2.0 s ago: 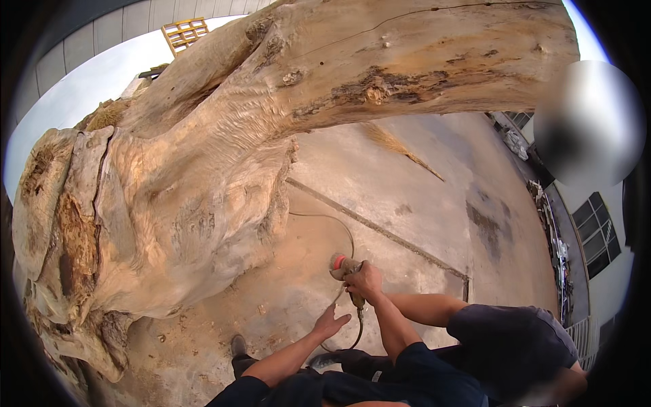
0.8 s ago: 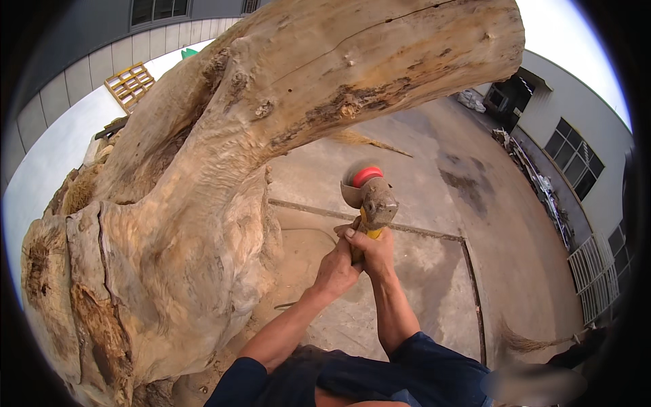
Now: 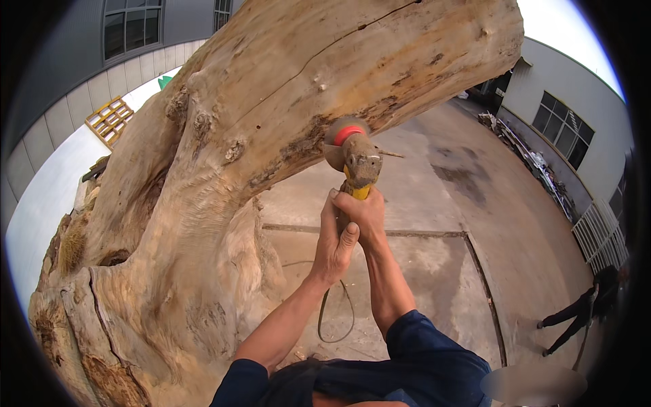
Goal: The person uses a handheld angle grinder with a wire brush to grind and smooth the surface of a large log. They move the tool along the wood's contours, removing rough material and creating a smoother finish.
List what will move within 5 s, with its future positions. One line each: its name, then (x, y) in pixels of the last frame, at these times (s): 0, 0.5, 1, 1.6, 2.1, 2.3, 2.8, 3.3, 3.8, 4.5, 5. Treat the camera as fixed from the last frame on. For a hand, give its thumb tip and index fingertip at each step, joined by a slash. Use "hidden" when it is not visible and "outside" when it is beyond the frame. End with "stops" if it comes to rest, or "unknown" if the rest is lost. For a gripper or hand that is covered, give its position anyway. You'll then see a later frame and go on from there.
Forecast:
yellow angle grinder with red wire brush: (358, 175) (352, 171) (322, 184) (308, 181) (294, 193) (300, 188) (315, 180) (286, 195) (286, 187) (276, 208) (266, 202)
left hand: (355, 227)/(335, 190) (343, 218)/(335, 188) (316, 225)/(325, 201) (294, 215)/(313, 201) (286, 223)/(304, 211) (287, 219)/(304, 207) (295, 213)/(315, 201) (277, 222)/(295, 212) (273, 216)/(292, 204) (271, 232)/(287, 221) (260, 226)/(278, 216)
right hand: (334, 193)/(341, 196) (328, 191)/(334, 190) (312, 204)/(329, 196) (296, 200)/(314, 195) (288, 211)/(305, 205) (290, 205)/(307, 201) (299, 199)/(316, 196) (281, 213)/(295, 206) (277, 206)/(293, 202) (275, 226)/(288, 218) (266, 220)/(279, 214)

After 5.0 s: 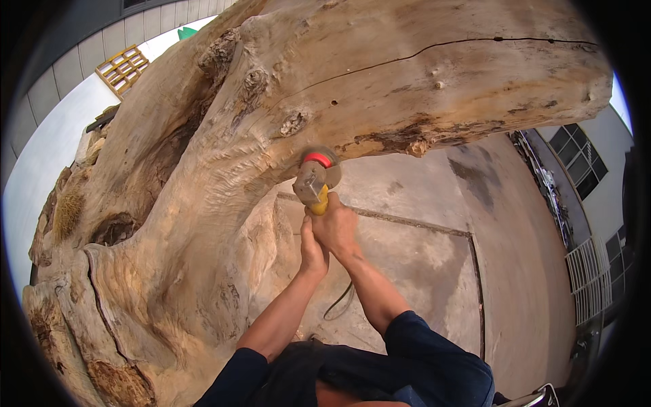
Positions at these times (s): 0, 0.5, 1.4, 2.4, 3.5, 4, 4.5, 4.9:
yellow angle grinder with red wire brush: (313, 188) (328, 179) (323, 162) (318, 201) (348, 257) (349, 249) (360, 235) (357, 240)
left hand: (304, 216)/(324, 205) (316, 210)/(336, 199) (305, 193)/(324, 185) (297, 249)/(310, 219) (252, 85)/(246, 76) (270, 154)/(285, 126) (307, 262)/(301, 236) (282, 180)/(293, 167)
right hand: (310, 208)/(326, 204) (321, 202)/(339, 197) (307, 183)/(328, 181) (301, 223)/(311, 213) (335, 277)/(344, 268) (340, 272)/(346, 261) (348, 259)/(347, 248) (346, 262)/(349, 254)

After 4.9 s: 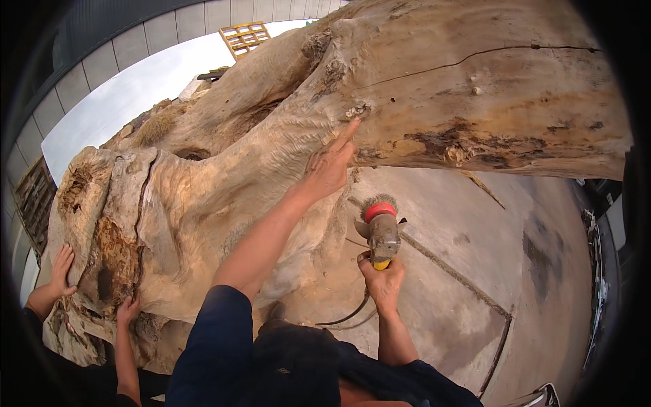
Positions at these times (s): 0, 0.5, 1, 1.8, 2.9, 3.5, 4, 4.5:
yellow angle grinder with red wire brush: (384, 242) (394, 239) (380, 225) (364, 197) (378, 174) (374, 169) (356, 160) (360, 155)
left hand: (338, 160)/(351, 152) (336, 146)/(338, 145) (323, 124)/(336, 116) (350, 245)/(348, 222) (380, 229)/(377, 216) (373, 220)/(373, 206) (364, 218)/(361, 203) (366, 216)/(363, 201)
right hand: (363, 256)/(372, 252) (371, 251)/(381, 245) (357, 235)/(367, 234) (328, 208)/(339, 195) (353, 184)/(371, 183) (349, 180)/(362, 172) (334, 175)/(350, 166) (335, 170)/(351, 161)

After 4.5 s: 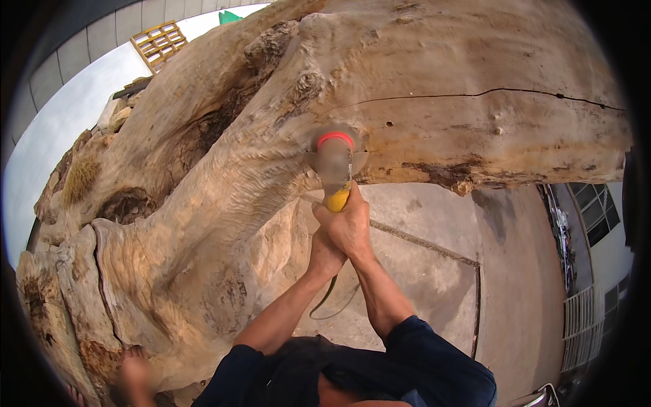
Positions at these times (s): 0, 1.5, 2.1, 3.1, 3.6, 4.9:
yellow angle grinder with red wire brush: (336, 177) (348, 235) (349, 211) (286, 167) (289, 148) (271, 160)
left hand: (354, 239)/(345, 223) (352, 277)/(348, 264) (342, 255)/(333, 240) (254, 220)/(245, 212) (256, 205)/(248, 199) (264, 215)/(257, 213)
right hand: (318, 205)/(331, 189) (330, 262)/(337, 244) (321, 248)/(323, 228) (260, 189)/(266, 177) (270, 167)/(274, 156) (252, 180)/(257, 178)

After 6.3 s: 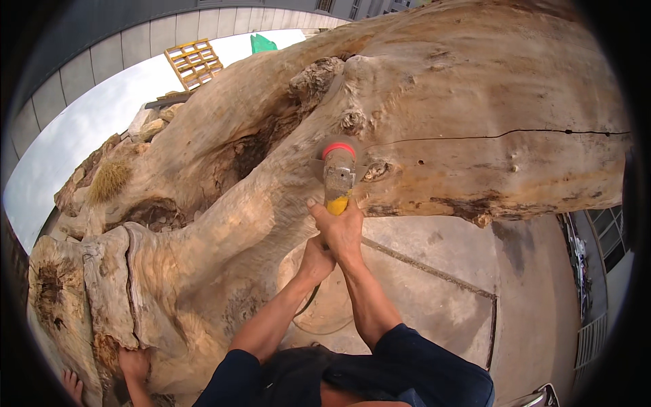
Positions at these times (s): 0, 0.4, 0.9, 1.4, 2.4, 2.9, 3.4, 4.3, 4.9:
yellow angle grinder with red wire brush: (339, 185) (322, 192) (314, 198) (301, 201) (282, 224) (263, 223) (276, 203) (298, 230) (340, 221)
left hand: (340, 247)/(341, 245) (330, 251)/(331, 249) (334, 253)/(334, 254) (335, 257)/(333, 259) (330, 268)/(325, 268) (312, 263)/(310, 272) (322, 254)/(320, 261) (333, 268)/(330, 263) (349, 266)/(348, 264)
right hand: (314, 201)/(328, 203) (300, 210)/(312, 209) (294, 216)/(309, 213) (286, 224)/(301, 216) (274, 250)/(290, 236) (257, 249)/(274, 234) (267, 230)/(285, 218) (292, 249)/(300, 240) (318, 240)/(326, 237)

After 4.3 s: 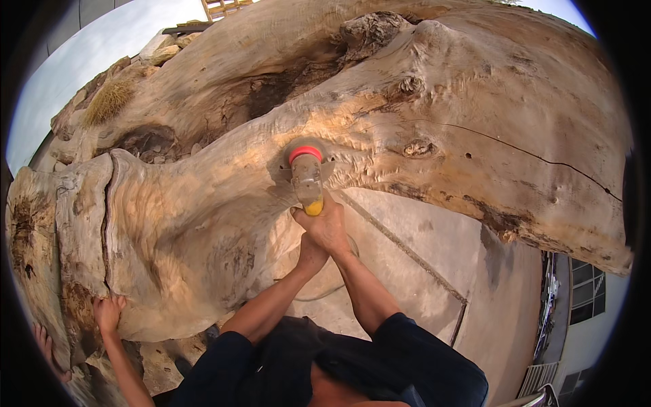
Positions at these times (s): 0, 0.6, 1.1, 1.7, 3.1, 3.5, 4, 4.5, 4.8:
yellow angle grinder with red wire brush: (308, 187) (356, 188) (335, 192) (336, 196) (323, 217) (357, 194) (364, 170) (330, 136) (348, 125)
left hand: (334, 236)/(331, 230) (352, 238)/(351, 236) (345, 247)/(341, 241) (340, 252)/(338, 249) (342, 254)/(337, 242) (349, 251)/(349, 249) (361, 236)/(359, 219) (334, 226)/(347, 216) (324, 174)/(339, 151)
right hand: (299, 207)/(309, 199) (331, 205)/(340, 203) (317, 210)/(330, 202) (320, 215)/(330, 207) (316, 242)/(321, 228) (322, 230)/(326, 204) (319, 200)/(332, 183) (302, 159)/(316, 157) (322, 135)/(335, 142)

